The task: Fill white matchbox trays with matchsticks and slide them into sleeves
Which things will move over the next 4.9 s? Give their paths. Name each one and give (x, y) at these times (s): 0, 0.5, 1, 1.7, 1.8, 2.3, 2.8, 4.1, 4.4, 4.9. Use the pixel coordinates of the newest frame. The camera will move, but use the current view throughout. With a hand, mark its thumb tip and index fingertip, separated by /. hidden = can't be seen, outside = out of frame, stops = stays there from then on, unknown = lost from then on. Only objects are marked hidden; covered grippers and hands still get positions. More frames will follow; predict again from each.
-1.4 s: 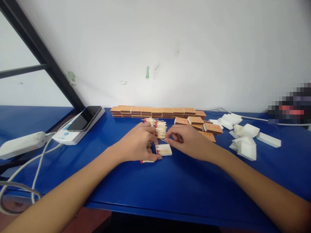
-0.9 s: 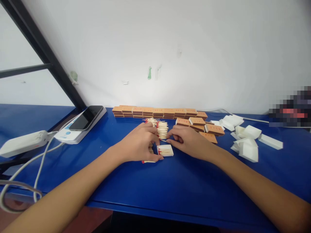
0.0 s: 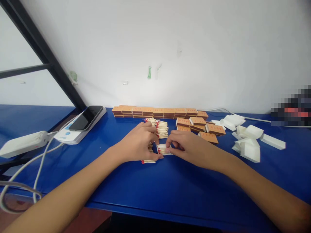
red-tipped matchstick: hidden hidden hidden hidden hidden (167, 137) (167, 137) (166, 142) (166, 143) (165, 148)
right hand: (168, 147)/(171, 149) (168, 139)/(170, 142) (174, 141)/(176, 144) (167, 138)/(169, 140) (169, 137)/(171, 140) (174, 135)/(176, 138) (172, 136)/(177, 140) (170, 141)/(170, 142) (168, 141)/(172, 143) (171, 145)/(173, 148)

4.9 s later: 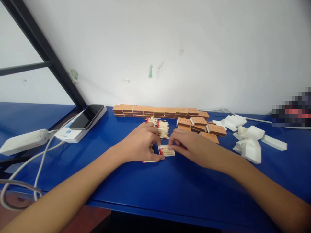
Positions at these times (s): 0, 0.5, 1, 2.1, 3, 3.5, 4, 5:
right hand: (172, 144)/(173, 148) (175, 136)/(176, 139) (169, 139)/(170, 140) (168, 139)/(171, 141) (171, 137)/(173, 140) (169, 138)/(169, 140) (168, 139)/(168, 140) (171, 138)/(172, 140)

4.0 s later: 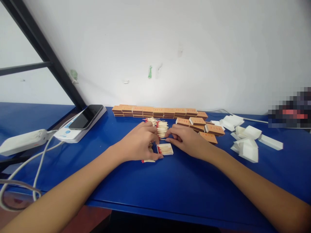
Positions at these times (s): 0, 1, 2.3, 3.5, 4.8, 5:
right hand: (167, 139)/(167, 140) (170, 138)/(172, 140) (171, 138)/(176, 140) (167, 137)/(167, 138) (168, 138)/(170, 140) (169, 138)/(170, 141)

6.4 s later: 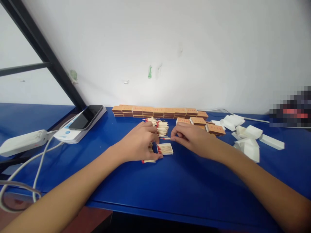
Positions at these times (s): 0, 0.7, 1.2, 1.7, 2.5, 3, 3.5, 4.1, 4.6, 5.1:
red-tipped matchstick: (167, 138) (165, 141) (164, 146) hidden hidden hidden hidden hidden hidden hidden
red-tipped matchstick: hidden hidden hidden hidden (166, 141) (166, 142) (170, 137) (165, 146) (165, 148) hidden
right hand: (172, 138)/(174, 141) (170, 138)/(172, 141) (168, 144)/(171, 148) (164, 139)/(166, 139) (171, 140)/(175, 142) (170, 140)/(173, 143) (177, 135)/(181, 139) (170, 145)/(173, 147) (169, 144)/(171, 148) (167, 138)/(165, 139)

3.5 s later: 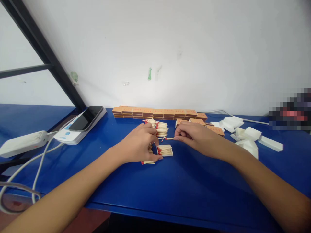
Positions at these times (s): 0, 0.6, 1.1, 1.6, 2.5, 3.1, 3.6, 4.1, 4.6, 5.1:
red-tipped matchstick: (170, 138) (165, 147) (164, 149) hidden hidden hidden hidden hidden hidden hidden
red-tipped matchstick: hidden hidden hidden (163, 138) (164, 147) hidden hidden hidden hidden hidden
red-tipped matchstick: hidden hidden hidden hidden hidden hidden hidden hidden (163, 139) (163, 147)
right hand: (177, 136)/(180, 140) (170, 146)/(173, 148) (169, 146)/(170, 149) (167, 139)/(164, 140) (168, 145)/(171, 149) (172, 147)/(175, 148) (168, 139)/(170, 142) (165, 140)/(164, 139) (168, 138)/(169, 140) (168, 143)/(169, 146)

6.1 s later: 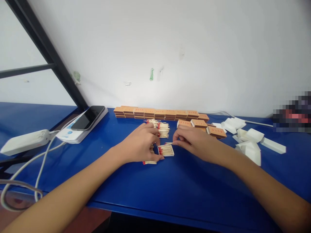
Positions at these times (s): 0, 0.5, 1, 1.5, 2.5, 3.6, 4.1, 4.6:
white matchbox tray: (166, 151) (166, 151) (166, 151) (167, 151) (165, 133) (165, 142) (168, 136) (179, 126)
orange matchbox sleeve: (199, 123) (199, 123) (199, 123) (200, 123) (182, 131) (168, 141) (170, 134) (182, 126)
red-tipped matchstick: (169, 143) (165, 150) hidden hidden hidden hidden hidden hidden
left hand: (163, 159)/(156, 149) (164, 160)/(157, 149) (163, 159)/(157, 149) (165, 161)/(160, 149) (162, 140)/(159, 133) (167, 156)/(163, 139) (165, 132)/(168, 127) (162, 119)/(169, 121)
right hand: (173, 140)/(176, 143) (170, 148)/(173, 151) (169, 147)/(174, 150) (198, 127)/(199, 122) (179, 140)/(182, 130) (166, 152)/(165, 137) (164, 149)/(166, 131) (178, 130)/(179, 118)

